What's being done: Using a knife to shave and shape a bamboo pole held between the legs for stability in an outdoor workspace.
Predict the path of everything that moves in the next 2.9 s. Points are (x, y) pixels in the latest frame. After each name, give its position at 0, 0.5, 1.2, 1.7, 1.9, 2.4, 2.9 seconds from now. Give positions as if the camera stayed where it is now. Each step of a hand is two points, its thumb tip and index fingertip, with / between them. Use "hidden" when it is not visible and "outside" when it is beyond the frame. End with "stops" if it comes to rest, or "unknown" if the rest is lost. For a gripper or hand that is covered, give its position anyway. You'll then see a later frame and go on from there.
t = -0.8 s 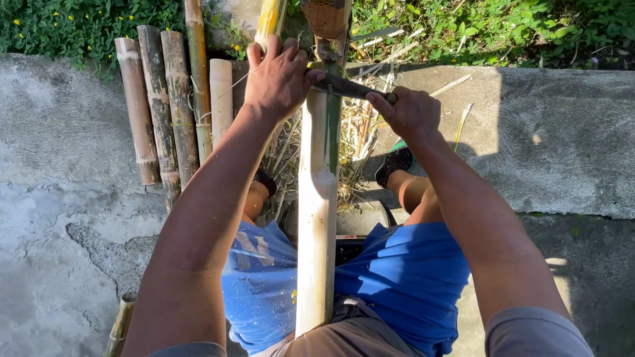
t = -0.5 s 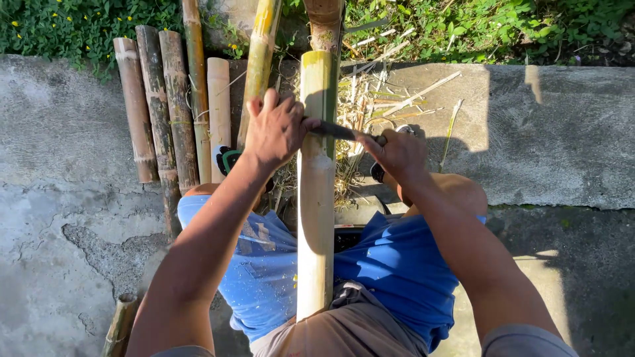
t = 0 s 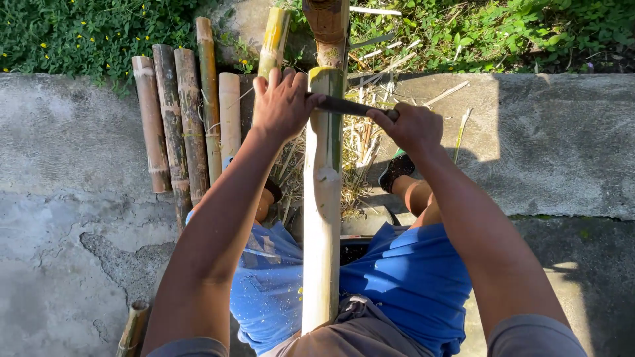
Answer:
knife with dark steel blade: (353, 108) (353, 83) (354, 120) (358, 171) (355, 127) (349, 99) (360, 172)
left hand: (324, 94)/(302, 89) (324, 70)/(299, 66) (331, 109)/(312, 97) (330, 164)/(310, 153) (330, 118)/(305, 112) (321, 86)/(296, 78) (333, 166)/(310, 156)
right hand: (370, 116)/(398, 128) (367, 92)/(396, 104) (372, 129)/(398, 140) (376, 176)/(405, 185) (375, 135)/(404, 147) (367, 109)/(397, 118) (377, 182)/(407, 189)

